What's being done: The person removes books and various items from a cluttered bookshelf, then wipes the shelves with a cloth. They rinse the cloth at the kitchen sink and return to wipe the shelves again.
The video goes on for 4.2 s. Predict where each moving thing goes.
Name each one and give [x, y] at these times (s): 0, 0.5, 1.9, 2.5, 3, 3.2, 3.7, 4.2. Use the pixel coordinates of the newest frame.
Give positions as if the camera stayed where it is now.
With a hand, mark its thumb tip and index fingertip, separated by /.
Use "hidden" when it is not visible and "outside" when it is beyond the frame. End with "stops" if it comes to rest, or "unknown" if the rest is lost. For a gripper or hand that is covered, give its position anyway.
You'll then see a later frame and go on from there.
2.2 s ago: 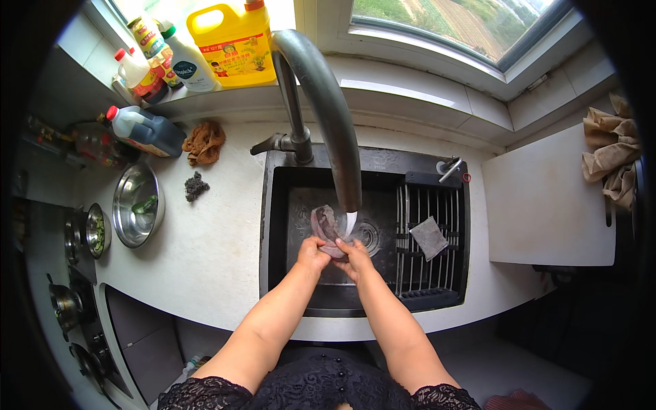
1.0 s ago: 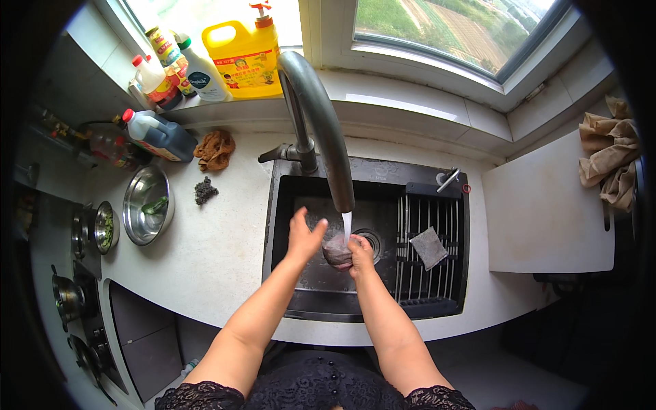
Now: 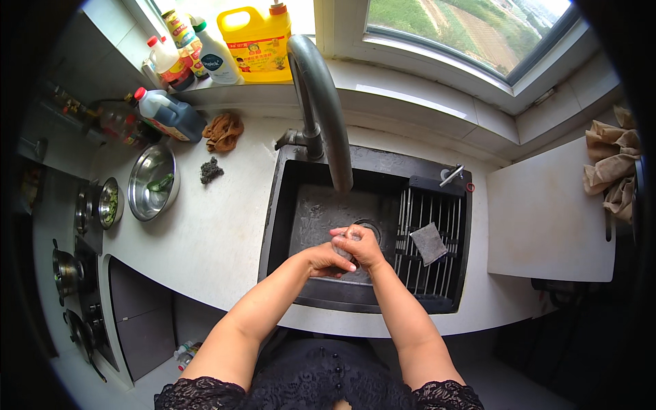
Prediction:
pink and grey cleaning cloth: [345, 249] [349, 248] [350, 254] [354, 254] [359, 285] [355, 265] [352, 260] [339, 249]
left hand: [354, 267]/[357, 253] [352, 271]/[352, 263] [360, 262]/[353, 259] [358, 286]/[361, 279] [367, 310]/[360, 294] [363, 280]/[355, 264] [356, 269]/[346, 253] [345, 272]/[331, 245]
right hand: [335, 241]/[348, 243] [337, 238]/[348, 242] [346, 224]/[342, 223] [362, 249]/[343, 206] [365, 237]/[366, 271] [357, 228]/[356, 252] [359, 230]/[354, 245] [332, 243]/[338, 237]

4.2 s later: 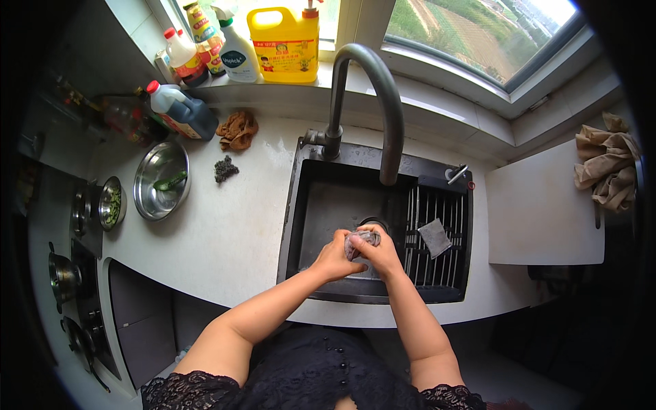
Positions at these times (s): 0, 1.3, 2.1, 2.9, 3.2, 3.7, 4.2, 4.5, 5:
pink and grey cleaning cloth: [360, 243] outside outside hidden hidden hidden hidden hidden hidden
left hand: [366, 265]/[350, 240] outside outside unknown
right hand: [355, 237]/[358, 232] [150, 409]/[145, 405] outside unknown

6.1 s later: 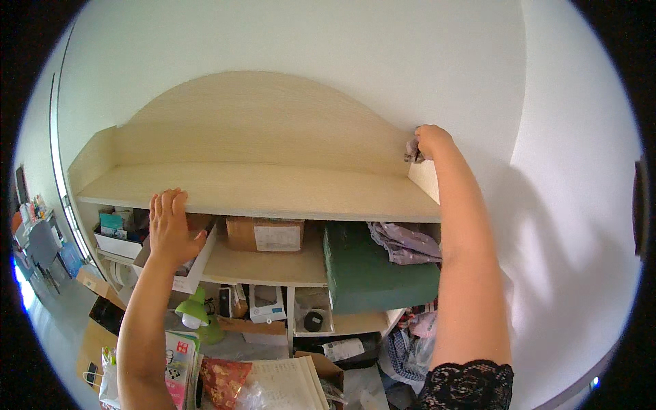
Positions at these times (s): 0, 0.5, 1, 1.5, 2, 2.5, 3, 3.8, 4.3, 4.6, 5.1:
pink and grey cleaning cloth: [414, 150] [450, 195] [190, 194] [123, 193] [384, 184] [135, 173] [295, 167] [118, 164] [127, 161] [94, 182] [109, 131]
left hand: [197, 231]/[184, 193] [197, 229]/[181, 192] [111, 214]/[106, 180] [90, 220]/[86, 194] [93, 221]/[92, 190] [94, 221]/[91, 191] [158, 216]/[157, 190] [103, 201]/[104, 189] [95, 218]/[89, 193] [86, 215]/[86, 197] [89, 197]/[89, 184]
right hand: [426, 146]/[420, 138] [461, 207]/[451, 182] [173, 202]/[193, 183] [125, 212]/[121, 187] [379, 167]/[397, 165] [128, 181]/[133, 174] [283, 173]/[299, 170] [111, 168]/[119, 163] [125, 160]/[128, 153] [96, 187]/[97, 181] [103, 126]/[110, 121]

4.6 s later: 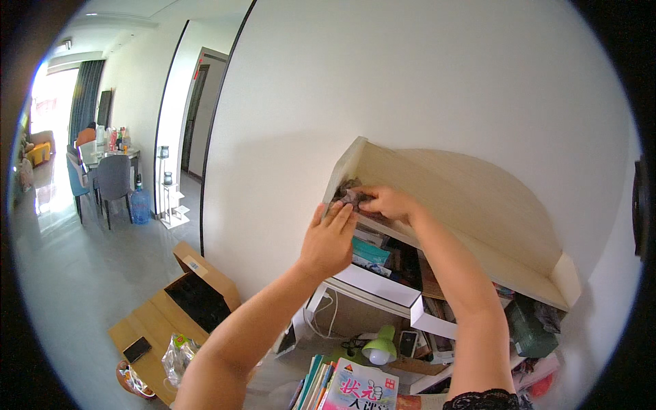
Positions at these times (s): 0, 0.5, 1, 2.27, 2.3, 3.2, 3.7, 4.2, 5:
pink and grey cleaning cloth: [352, 197] [362, 143] [339, 180] [286, 283] [289, 288] [466, 267] [549, 299] [483, 333] [492, 359]
left hand: [345, 236]/[355, 216] [353, 216]/[351, 198] [318, 245]/[324, 242] [245, 245]/[248, 237] [245, 246]/[248, 238] [438, 259]/[441, 241] [446, 273]/[449, 253] [454, 302]/[454, 271] [499, 354]/[494, 333]
right hand: [361, 208]/[351, 197] [361, 134]/[362, 132] [325, 213]/[321, 196] [278, 306]/[279, 296] [277, 309]/[278, 300] [478, 273]/[478, 256] [543, 309]/[550, 294] [480, 348]/[478, 333] [498, 354]/[512, 335]

